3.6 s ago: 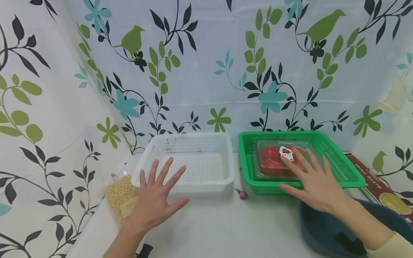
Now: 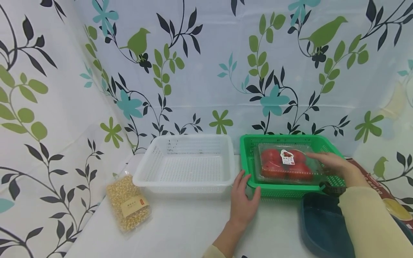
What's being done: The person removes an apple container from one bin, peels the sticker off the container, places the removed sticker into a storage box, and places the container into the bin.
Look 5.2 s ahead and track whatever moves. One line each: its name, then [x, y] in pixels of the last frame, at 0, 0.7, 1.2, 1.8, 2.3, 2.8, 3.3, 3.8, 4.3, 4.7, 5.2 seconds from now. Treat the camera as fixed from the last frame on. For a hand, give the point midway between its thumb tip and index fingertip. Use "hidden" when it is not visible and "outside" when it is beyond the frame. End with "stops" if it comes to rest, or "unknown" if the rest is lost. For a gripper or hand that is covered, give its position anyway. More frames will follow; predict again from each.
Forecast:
clear plastic container of red fruit: [287, 163] [287, 163] [286, 162] [285, 161] [286, 159] [288, 151] [290, 148] [287, 146] [273, 153] [258, 165] [242, 180]
white sticker with red fruit print: [287, 158] [287, 157] [286, 157] [284, 155] [285, 153] [287, 144] [288, 140] [285, 137] [272, 143] [256, 155] [241, 171]
right hand: [308, 154] [310, 159] [310, 158] [312, 153] [312, 152] [314, 144] [313, 141] [310, 139] [301, 143] [285, 154] [274, 171]

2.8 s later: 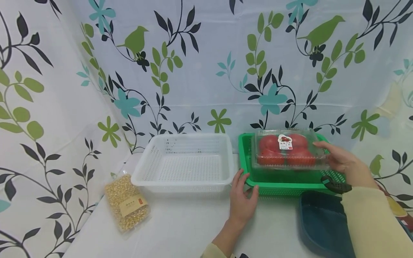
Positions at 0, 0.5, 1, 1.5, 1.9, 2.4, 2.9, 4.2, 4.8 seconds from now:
clear plastic container of red fruit: [286, 150] [288, 147] [285, 145] [271, 151] [257, 163] [242, 178] [238, 195] [234, 220] [233, 222]
white sticker with red fruit print: [285, 143] [286, 138] [283, 135] [270, 141] [255, 153] [240, 170] [236, 184] [233, 212] [232, 214]
left hand: [250, 179] [250, 178] [247, 177] [223, 165] [206, 162] [193, 173] [190, 186] [190, 210] [190, 211]
right hand: [312, 142] [310, 140] [308, 138] [299, 141] [284, 153] [273, 169] [271, 177] [268, 203] [263, 207]

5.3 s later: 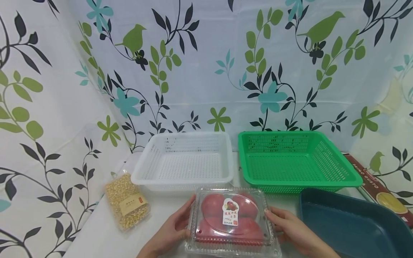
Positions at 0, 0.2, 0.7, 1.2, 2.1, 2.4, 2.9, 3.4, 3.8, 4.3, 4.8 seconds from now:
left hand: [190, 210] [191, 210] [192, 209] [190, 210] [194, 202] [197, 202] [200, 203] stops
right hand: [260, 208] [261, 208] [261, 208] [264, 205] [260, 184] [242, 187] [226, 196] [222, 200] [223, 202] stops

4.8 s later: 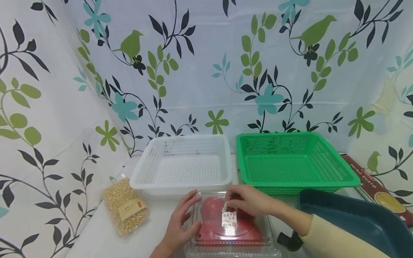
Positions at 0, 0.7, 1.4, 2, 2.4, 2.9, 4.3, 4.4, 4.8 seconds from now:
white sticker with red fruit print: [229, 215] [229, 215] [230, 214] [233, 207] [240, 203] [262, 203] [318, 225] [318, 227] [315, 226]
right hand: [224, 204] [224, 203] [225, 200] [230, 193] [235, 190] [258, 191] [311, 214] stops

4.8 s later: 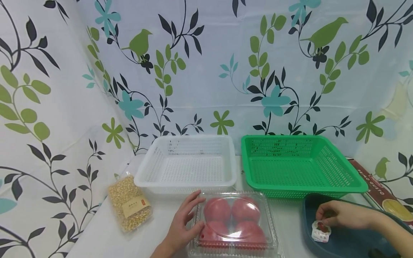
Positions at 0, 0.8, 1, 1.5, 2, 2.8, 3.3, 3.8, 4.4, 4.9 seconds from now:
clear plastic container of red fruit: [234, 224] [234, 224] [234, 224] [234, 224] [234, 224] [234, 224] [233, 223] [234, 223] [231, 220] [230, 197]
left hand: [201, 209] [201, 208] [201, 208] [195, 203] [193, 207] [195, 212] [194, 209] [194, 211] [185, 207] [176, 192]
right hand: [316, 221] [316, 205] [310, 197] [279, 197] [265, 207] [263, 211] [262, 210] [267, 213] [265, 209] [264, 185]

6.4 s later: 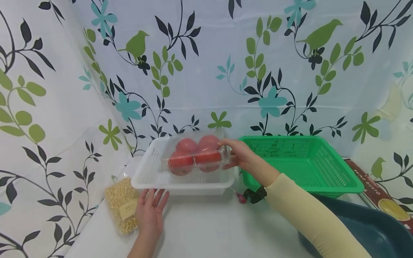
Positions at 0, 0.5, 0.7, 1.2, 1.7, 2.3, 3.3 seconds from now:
clear plastic container of red fruit: [197, 154] [192, 153] [188, 156] [184, 159] [181, 160] stops
right hand: [217, 142] [209, 143] [205, 145] [201, 149] [199, 153] [201, 156] [207, 147]

